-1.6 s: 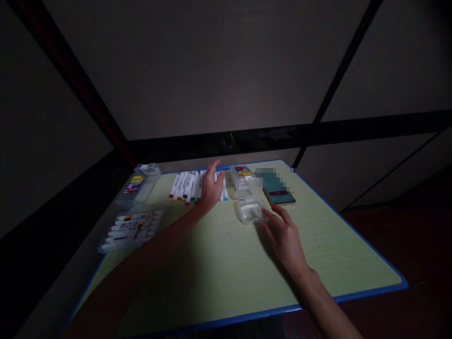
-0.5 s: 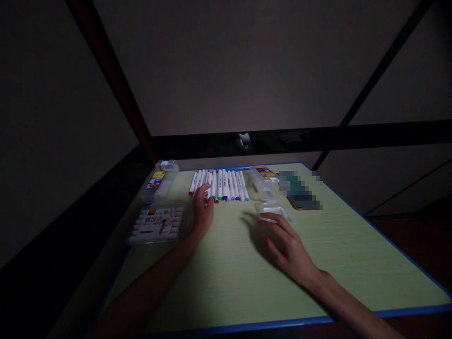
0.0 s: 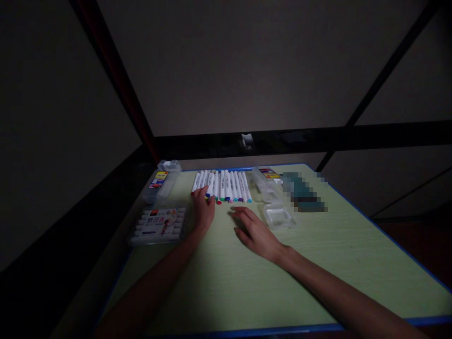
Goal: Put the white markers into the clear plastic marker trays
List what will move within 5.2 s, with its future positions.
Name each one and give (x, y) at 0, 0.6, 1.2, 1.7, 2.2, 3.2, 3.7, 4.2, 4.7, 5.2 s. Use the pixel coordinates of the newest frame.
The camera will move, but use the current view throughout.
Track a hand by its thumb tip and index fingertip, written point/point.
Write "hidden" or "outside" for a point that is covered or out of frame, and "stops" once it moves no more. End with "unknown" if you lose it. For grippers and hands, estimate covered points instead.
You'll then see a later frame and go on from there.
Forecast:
white marker with dark blue cap: (210, 183) (210, 183) (211, 184) (209, 183) (211, 177) (237, 191) (240, 201) (243, 208) (245, 216) (246, 221)
left hand: (211, 197)/(210, 188) (210, 194)/(204, 190) (210, 193)/(207, 194) (205, 190)/(205, 192) (205, 188)/(204, 191) (232, 203)/(231, 202) (244, 212)/(246, 210) (249, 221)/(248, 217) (246, 215)/(244, 211) (250, 222)/(246, 223)
right hand: (239, 230)/(230, 216) (236, 230)/(229, 216) (236, 231)/(228, 219) (235, 231)/(228, 220) (235, 231)/(228, 220) (239, 226)/(242, 195) (240, 226)/(239, 195) (239, 227)/(237, 196) (243, 227)/(236, 199) (245, 223)/(238, 204)

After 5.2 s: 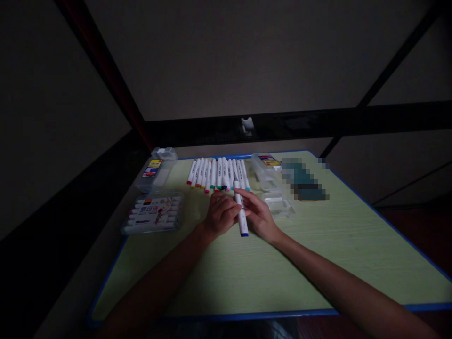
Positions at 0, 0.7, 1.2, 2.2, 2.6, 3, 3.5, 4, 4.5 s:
white marker with dark blue cap: (241, 209) (243, 214) (240, 212) (228, 191) (234, 199) (239, 204) (279, 206) (278, 195) (275, 191)
left hand: (246, 210)/(242, 211) (244, 207)/(244, 203) (242, 207)/(243, 201) (228, 181)/(231, 186) (235, 185)/(238, 192) (241, 194)/(245, 200) (261, 216)/(263, 216) stops
right hand: (241, 212)/(234, 192) (240, 211)/(232, 196) (237, 212)/(229, 196) (232, 220)/(233, 193) (241, 212)/(232, 200) (243, 220)/(231, 211) (279, 222)/(273, 218) (284, 205)/(273, 195) (280, 201)/(271, 191)

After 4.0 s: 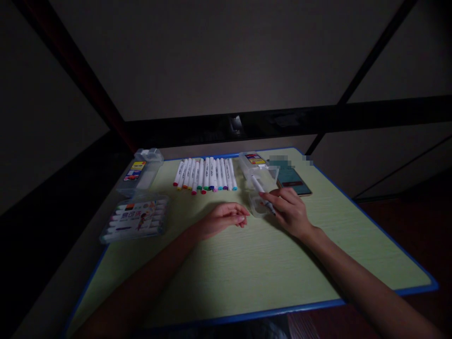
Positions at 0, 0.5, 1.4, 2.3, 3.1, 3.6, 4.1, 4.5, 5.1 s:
white marker with dark blue cap: (263, 194) (261, 191) (256, 184) (252, 180) (250, 177) hidden hidden hidden hidden
left hand: (246, 218)/(249, 216) (247, 219)/(249, 217) (247, 220)/(249, 217) (247, 222)/(250, 217) (247, 221)/(249, 217) (247, 221)/(249, 217) (248, 221)/(250, 217) (248, 221)/(250, 217) (229, 206)/(227, 213)
right hand: (269, 204)/(258, 194) (265, 200)/(256, 190) (262, 196)/(255, 185) (269, 199)/(257, 184) (267, 199)/(258, 179) (267, 199)/(258, 179) (271, 201)/(261, 201) (261, 223)/(262, 234) (259, 223)/(259, 234)

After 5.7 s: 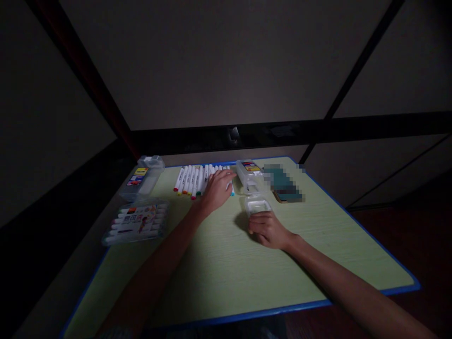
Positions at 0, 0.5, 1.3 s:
left hand: (230, 183)/(237, 177) (229, 198)/(236, 187) (229, 197)/(239, 191)

